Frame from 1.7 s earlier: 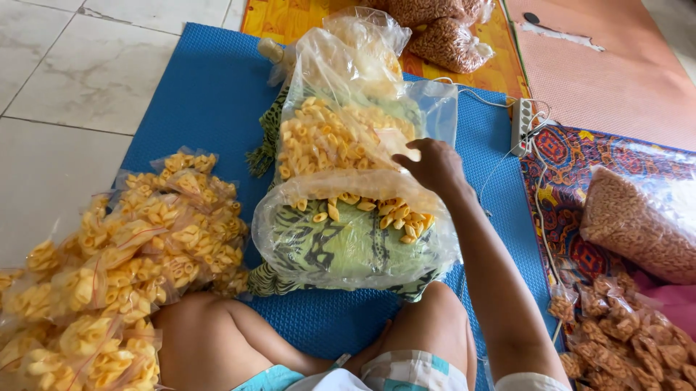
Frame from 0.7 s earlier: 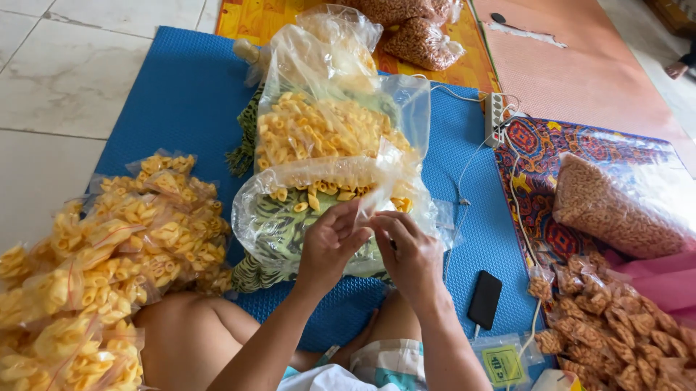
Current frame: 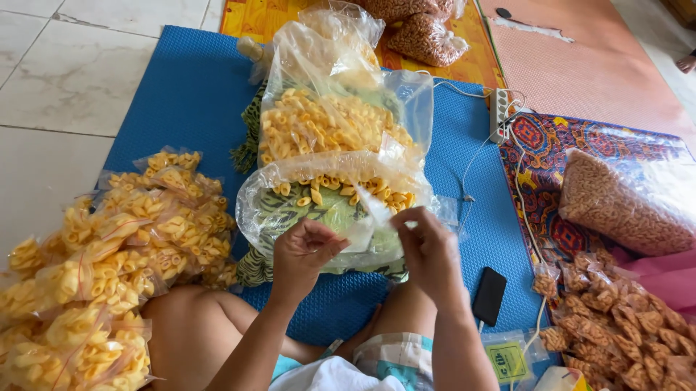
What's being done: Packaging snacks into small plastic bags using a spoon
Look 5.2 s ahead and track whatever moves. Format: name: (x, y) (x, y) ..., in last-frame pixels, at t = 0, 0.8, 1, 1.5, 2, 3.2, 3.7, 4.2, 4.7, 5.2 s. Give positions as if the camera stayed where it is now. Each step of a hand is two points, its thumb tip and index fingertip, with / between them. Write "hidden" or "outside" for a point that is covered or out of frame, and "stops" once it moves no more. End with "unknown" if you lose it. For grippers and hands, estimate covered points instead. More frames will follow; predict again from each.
small clear zip bag: (363, 223) (332, 251) (335, 260) (329, 266) (329, 266) (324, 269) (320, 276) (315, 266) (314, 184) (304, 196)
left hand: (349, 246)/(334, 238) (331, 258)/(317, 249) (337, 267)/(323, 252) (333, 274)/(320, 252) (336, 267)/(330, 238) (330, 262)/(323, 252) (330, 299)/(341, 261) (327, 281)/(329, 258) (328, 197)/(327, 182) (318, 206)/(316, 189)
right hand: (397, 228)/(392, 223) (368, 266)/(342, 265) (363, 276)/(340, 256) (347, 271)/(334, 274) (342, 267)/(335, 263) (342, 270)/(337, 275) (345, 293)/(338, 287) (351, 270)/(348, 248) (347, 241)/(340, 235) (320, 190)/(322, 189)

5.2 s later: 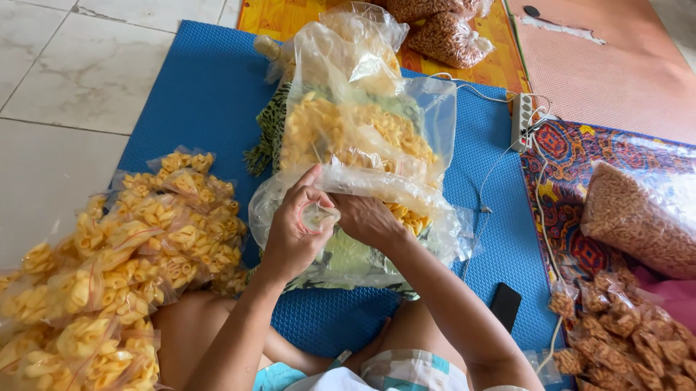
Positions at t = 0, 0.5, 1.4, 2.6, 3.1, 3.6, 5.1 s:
small clear zip bag: (319, 217) (308, 223) (326, 245) (323, 237) (337, 237) (322, 230) (323, 227)
metal spoon: hidden (370, 214) (369, 288) (409, 255) (417, 251) (411, 254) (414, 259)
left hand: (333, 228)/(332, 210) (323, 230)/(321, 214) (337, 252)/(335, 229) (339, 242)/(333, 214) (353, 242)/(346, 216) (340, 236)/(328, 211) (342, 228)/(326, 205)
right hand: (333, 205)/(335, 203) (374, 243)/(356, 234) (390, 317)/(378, 312) (446, 261)/(443, 253) (463, 255)/(460, 245) (452, 264)/(447, 254) (466, 259)/(460, 249)

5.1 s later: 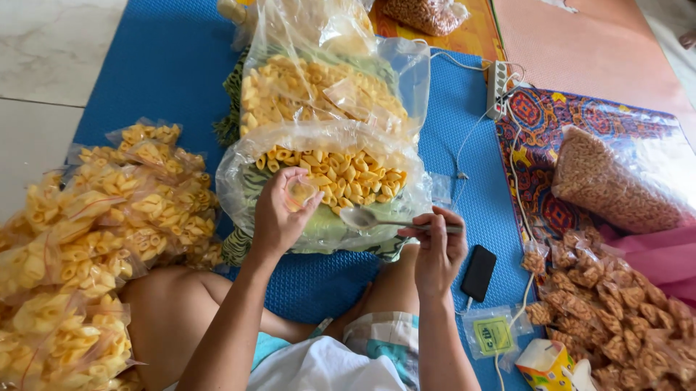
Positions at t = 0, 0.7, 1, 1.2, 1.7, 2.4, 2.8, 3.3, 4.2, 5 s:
small clear zip bag: (301, 192) (306, 197) (319, 191) (308, 188) (295, 188) (303, 193) (302, 192) (303, 192) (313, 193) (283, 184)
metal spoon: (394, 223) (399, 205) (372, 194) (388, 201) (377, 205) (385, 204) (381, 205) (375, 199) (379, 195) (358, 203)
left hand: (321, 192)/(304, 170) (320, 203)/(314, 177) (334, 199)/(323, 171) (324, 194)/(312, 170) (317, 195)/(304, 172) (321, 203)/(309, 175) (322, 203)/(309, 175) (321, 203)/(310, 175) (328, 204)/(317, 174) (307, 190)/(290, 167)
right hand: (443, 219)/(438, 210) (445, 207)/(442, 197) (408, 204)/(405, 192) (420, 204)/(421, 190) (406, 203)/(401, 197) (424, 195)/(419, 189) (420, 194)/(414, 190) (412, 197)/(406, 192) (426, 195)/(420, 188) (392, 197)/(384, 190)

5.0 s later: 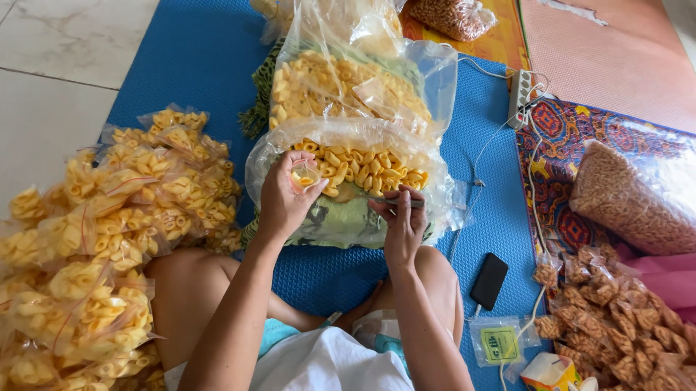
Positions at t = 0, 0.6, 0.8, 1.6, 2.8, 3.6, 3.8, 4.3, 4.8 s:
small clear zip bag: (304, 175) (322, 181) (328, 179) (298, 170) (311, 177) (288, 174) (290, 172) (309, 176) (302, 170)
metal spoon: (375, 199) (405, 192) (401, 188) (361, 197) (349, 180) (359, 194) (355, 190) (394, 183) (380, 181)
left hand: (328, 182)/(312, 159) (336, 195)/(328, 164) (343, 194)/(337, 162) (320, 178)/(304, 153) (336, 187)/(315, 158) (312, 172)/(304, 154) (315, 176)/(301, 153) (328, 184)/(318, 157) (320, 183)/(308, 164)
right hand: (410, 195)/(402, 188) (447, 195)/(441, 185) (448, 184)/(441, 172) (402, 190)/(395, 188) (374, 202)/(359, 186) (390, 195)/(381, 194) (389, 192)/(381, 190) (448, 187)/(438, 179) (429, 177)/(417, 173)

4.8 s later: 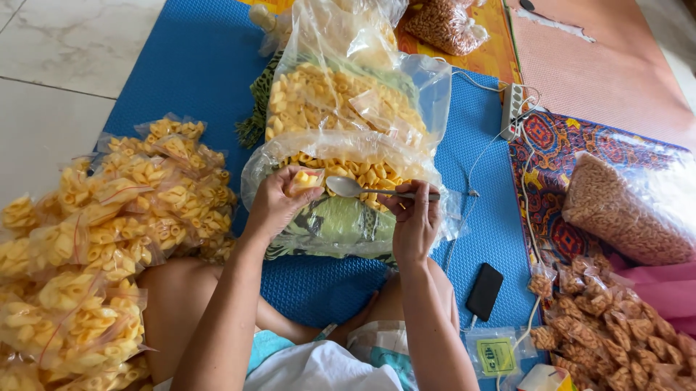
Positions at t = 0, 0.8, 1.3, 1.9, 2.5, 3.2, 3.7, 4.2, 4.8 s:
small clear zip bag: (306, 181) (326, 209) (334, 199) (317, 212) (286, 232) (42, 307) hidden hidden hidden
small clear zip bag: hidden hidden hidden hidden hidden hidden (386, 96) (366, 198) (339, 248)
metal spoon: (381, 192) (376, 209) (440, 227) (367, 224) (408, 222) (481, 140) (470, 144) (401, 243) (400, 262)
left hand: (322, 194)/(311, 176) (345, 216)/(334, 190) (335, 197)/(341, 183) (319, 194)/(323, 193) (279, 215)/(279, 217) (0, 308)/outside unknown
right hand: (429, 189)/(418, 185) (426, 233)/(414, 219) (448, 274)/(443, 256) (371, 257)/(365, 248) (408, 248)/(410, 245) (395, 121)/(403, 115) (399, 118)/(401, 127) (377, 228)/(369, 221) (362, 256)/(362, 235)

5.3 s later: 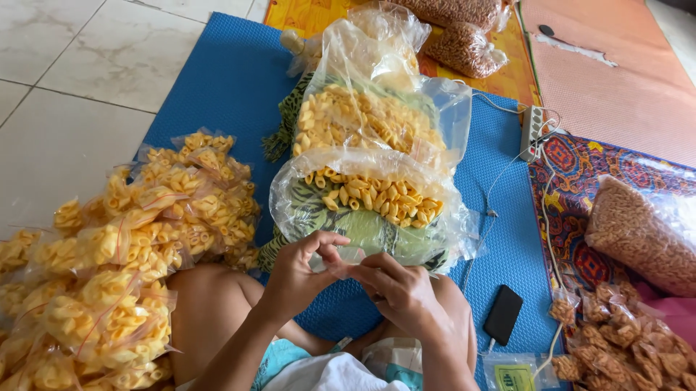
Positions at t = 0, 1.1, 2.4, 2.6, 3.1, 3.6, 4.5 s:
small clear zip bag: (346, 258) (313, 247) (302, 258) (303, 244) (340, 196) (347, 192) (317, 188)
metal spoon: hidden (388, 223) (379, 219) (376, 207) (415, 206) (386, 190) (376, 218)
left hand: (348, 273)/(349, 245) (343, 257)/(323, 227) (315, 264)/(309, 249) (328, 250)/(317, 233) (357, 210)/(347, 184) (363, 208)/(355, 181) (337, 192)/(327, 175)
right hand: (369, 286)/(352, 274) (447, 217)/(432, 211) (407, 222)/(398, 221) (419, 224)/(409, 222) (477, 218)/(459, 212) (390, 187)/(385, 174) (426, 222)/(412, 224)

